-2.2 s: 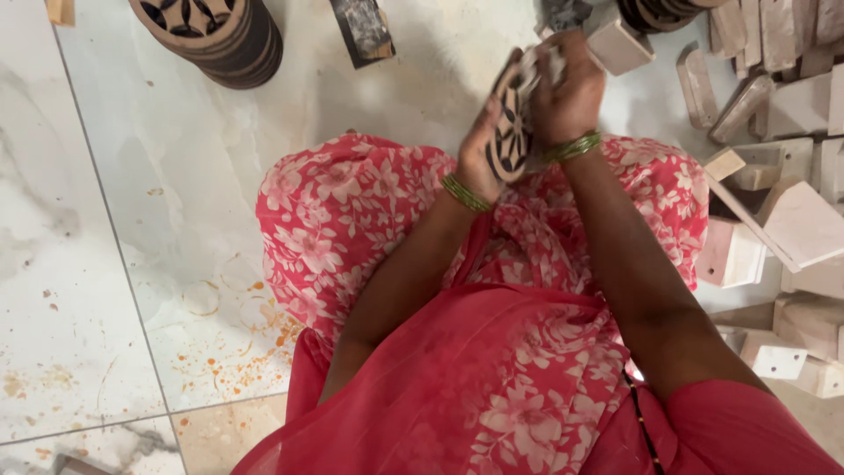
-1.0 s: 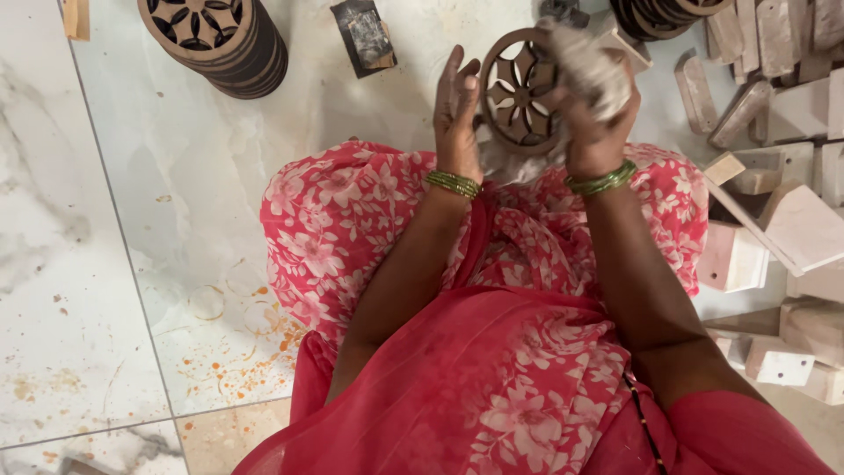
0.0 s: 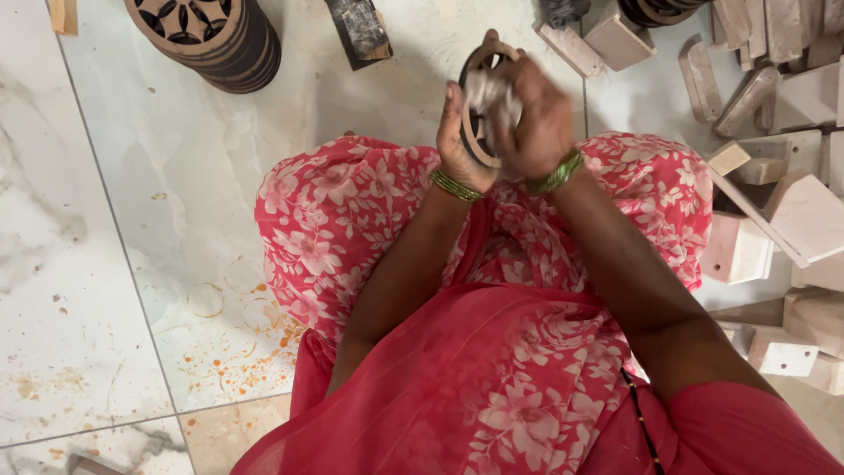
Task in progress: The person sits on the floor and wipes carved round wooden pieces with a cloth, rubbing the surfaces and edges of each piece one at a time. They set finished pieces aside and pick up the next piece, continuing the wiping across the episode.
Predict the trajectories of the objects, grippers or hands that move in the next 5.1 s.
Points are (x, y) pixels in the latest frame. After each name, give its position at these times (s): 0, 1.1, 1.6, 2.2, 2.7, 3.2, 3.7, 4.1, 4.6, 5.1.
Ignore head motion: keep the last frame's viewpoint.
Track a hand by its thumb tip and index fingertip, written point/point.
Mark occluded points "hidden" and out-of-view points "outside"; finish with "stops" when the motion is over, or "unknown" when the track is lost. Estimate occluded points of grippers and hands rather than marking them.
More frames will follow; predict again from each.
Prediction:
crumpled off-white cloth: (491, 100) (494, 124) (477, 136) (501, 90) (525, 90) (522, 150) (539, 81) (528, 75) (509, 123) (533, 67)
round carved wooden disc: (485, 104) (480, 98) (480, 88) (482, 116) (493, 120) (477, 92) (498, 118) (499, 120) (482, 102) (492, 109)
left hand: (447, 90)/(491, 53) (435, 77)/(479, 44) (437, 81)/(475, 36) (461, 89)/(492, 52) (478, 91)/(511, 64) (431, 74)/(465, 26) (479, 100)/(503, 58) (484, 105)/(512, 58) (465, 103)/(471, 31) (475, 103)/(490, 44)
right hand: (498, 90)/(495, 74) (495, 102)/(499, 99) (492, 129)/(493, 125) (510, 94)/(509, 77) (518, 101)/(524, 82) (508, 138)/(503, 120) (534, 91)/(546, 71) (539, 91)/(541, 71) (513, 125)/(513, 108) (523, 95)/(534, 68)

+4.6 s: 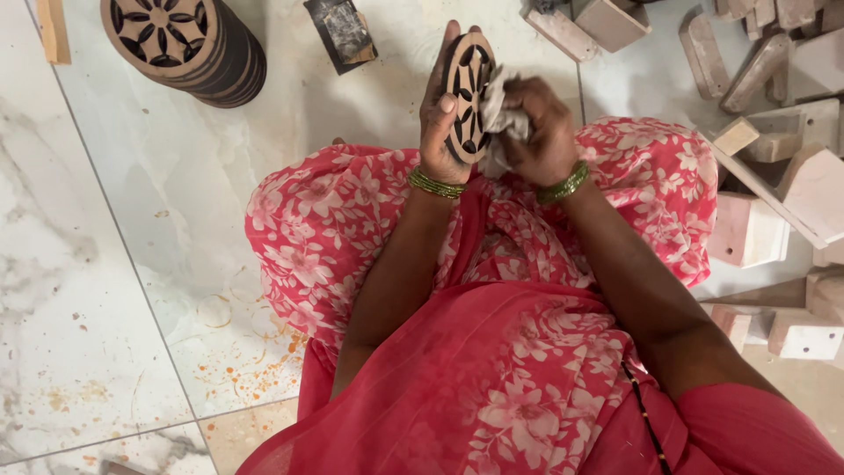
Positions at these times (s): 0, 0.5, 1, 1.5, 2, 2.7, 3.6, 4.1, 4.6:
crumpled off-white cloth: (501, 116) (521, 57) (522, 54) (484, 131) (475, 95) (469, 69) outside (455, 90) (465, 60)
round carved wooden disc: (470, 98) (481, 105) (488, 110) (456, 87) (458, 105) (475, 116) (472, 86) (463, 98) (456, 106)
left hand: (451, 101)/(454, 26) (461, 100)/(475, 36) (469, 105)/(499, 48) (403, 76)/(431, 19) (431, 87)/(450, 39) (452, 106)/(472, 64) (439, 74)/(444, 63) (464, 120)/(471, 103) (463, 119)/(460, 108)
right hand: (507, 117)/(504, 100) (514, 86)/(522, 58) (515, 85)/(521, 52) (476, 153)/(475, 141) (498, 130)/(483, 94) (501, 79)/(483, 46) outside (457, 106)/(452, 69) (460, 55)/(463, 65)

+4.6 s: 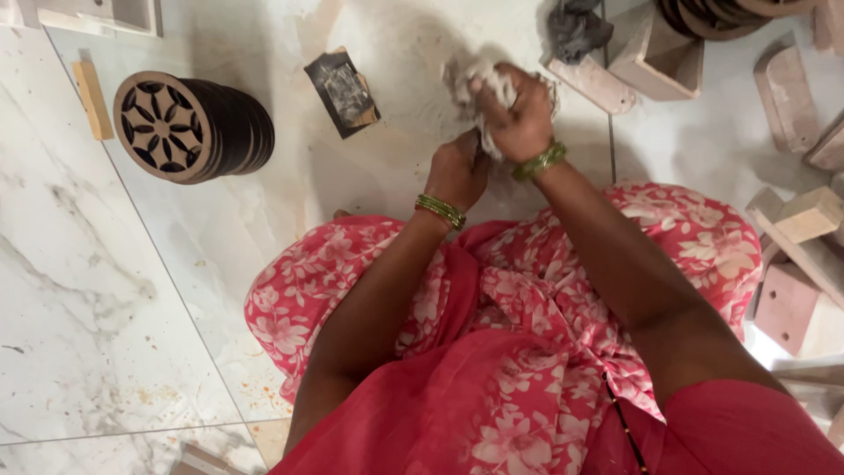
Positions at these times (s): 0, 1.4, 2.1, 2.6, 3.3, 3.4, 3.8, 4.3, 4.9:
crumpled off-white cloth: (488, 92) (501, 101) (505, 93) (517, 89) (518, 89) (524, 79) (517, 87) (505, 94) (504, 90)
left hand: (486, 154)/(483, 141) (479, 170)/(490, 153) (483, 164)/(488, 135) (485, 161)/(493, 119) (485, 162)/(494, 116) (490, 166)/(493, 122) (484, 164)/(490, 121) stops
right hand: (481, 89)/(487, 96) (479, 97)/(497, 83) (492, 78)/(503, 82) (518, 54)/(512, 54) (521, 56)/(520, 48) (519, 50)/(522, 45) (507, 63)/(511, 62) (489, 86)/(504, 70) (491, 79)/(510, 71)

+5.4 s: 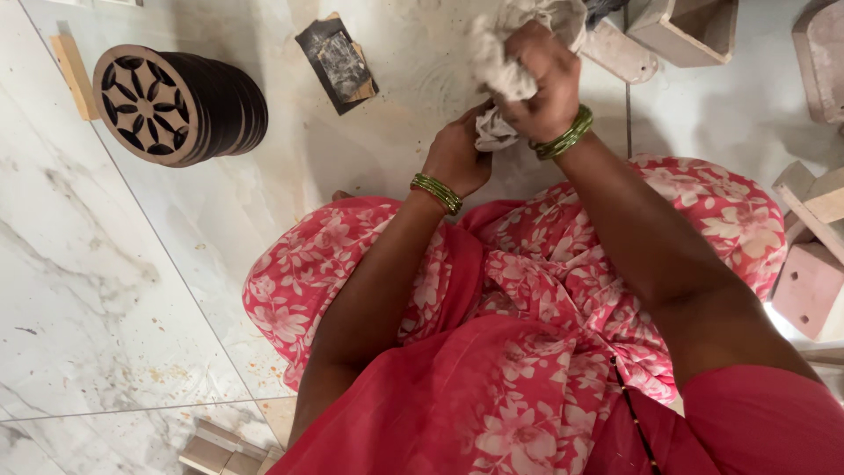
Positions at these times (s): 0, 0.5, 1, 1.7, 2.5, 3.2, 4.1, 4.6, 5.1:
crumpled off-white cloth: (504, 69) (532, 59) (506, 64) (498, 79) (520, 50) (478, 103) (512, 55) (504, 62) (487, 80)
round carved wooden disc: (483, 116) (490, 106) (489, 93) (489, 120) (505, 106) hidden (496, 114) (489, 119) (484, 127)
left hand: (484, 146)/(495, 96) (480, 129)/(491, 81) (485, 111)/(484, 87) (497, 132)/(500, 103) (497, 130)/(502, 92) (493, 142)/(494, 133) (496, 134)/(498, 100) (491, 133)/(496, 101) (491, 139)/(495, 115)
right hand: (494, 66)/(508, 54) (527, 4)/outside (522, 15)/(517, 43) (494, 78)/(513, 63) (541, 9)/(545, 31) (469, 102)/(495, 81) (533, 17)/(533, 41) (514, 54)/(512, 44) (485, 80)/(503, 60)

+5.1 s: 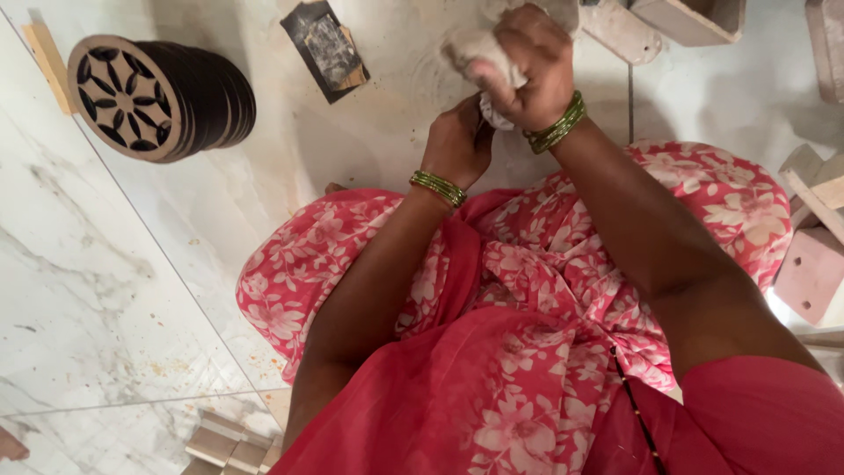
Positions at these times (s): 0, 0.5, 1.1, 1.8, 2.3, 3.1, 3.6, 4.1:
crumpled off-white cloth: (483, 63) (538, 36) (554, 16) outside outside outside (553, 17) outside
round carved wooden disc: (480, 113) (492, 91) (116, 71) (116, 91) stops
round carved wooden disc: hidden hidden hidden hidden hidden outside (497, 19) (503, 51)
left hand: (488, 125)/(492, 99) (491, 100)/(492, 60) (177, 73)/(103, 21) (275, 37)/outside (346, 36)/outside (397, 17)/outside (478, 72)/(489, 34) (482, 85)/(476, 73)
right hand: (481, 63)/(499, 41) outside outside outside unknown

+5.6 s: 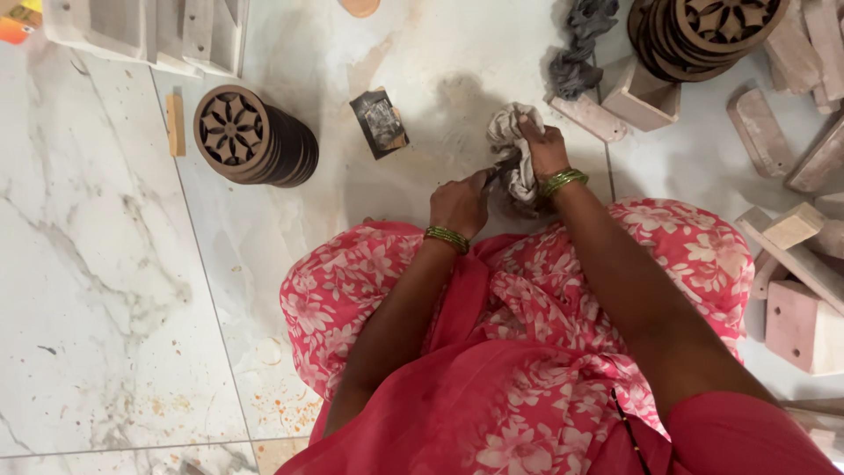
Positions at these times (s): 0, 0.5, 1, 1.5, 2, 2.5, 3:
crumpled off-white cloth: (516, 148) (491, 152) (486, 160) (512, 147) (514, 149) (513, 148) (500, 149)
round carved wooden disc: (500, 170) (484, 183) (483, 190) (499, 182) (503, 173) (505, 173) (496, 181)
right hand: (513, 122)/(519, 148) (494, 135)/(505, 140) (492, 141)/(509, 139) (515, 114)/(525, 142) (508, 122)/(515, 152) (518, 116)/(515, 141) (507, 121)/(508, 131)

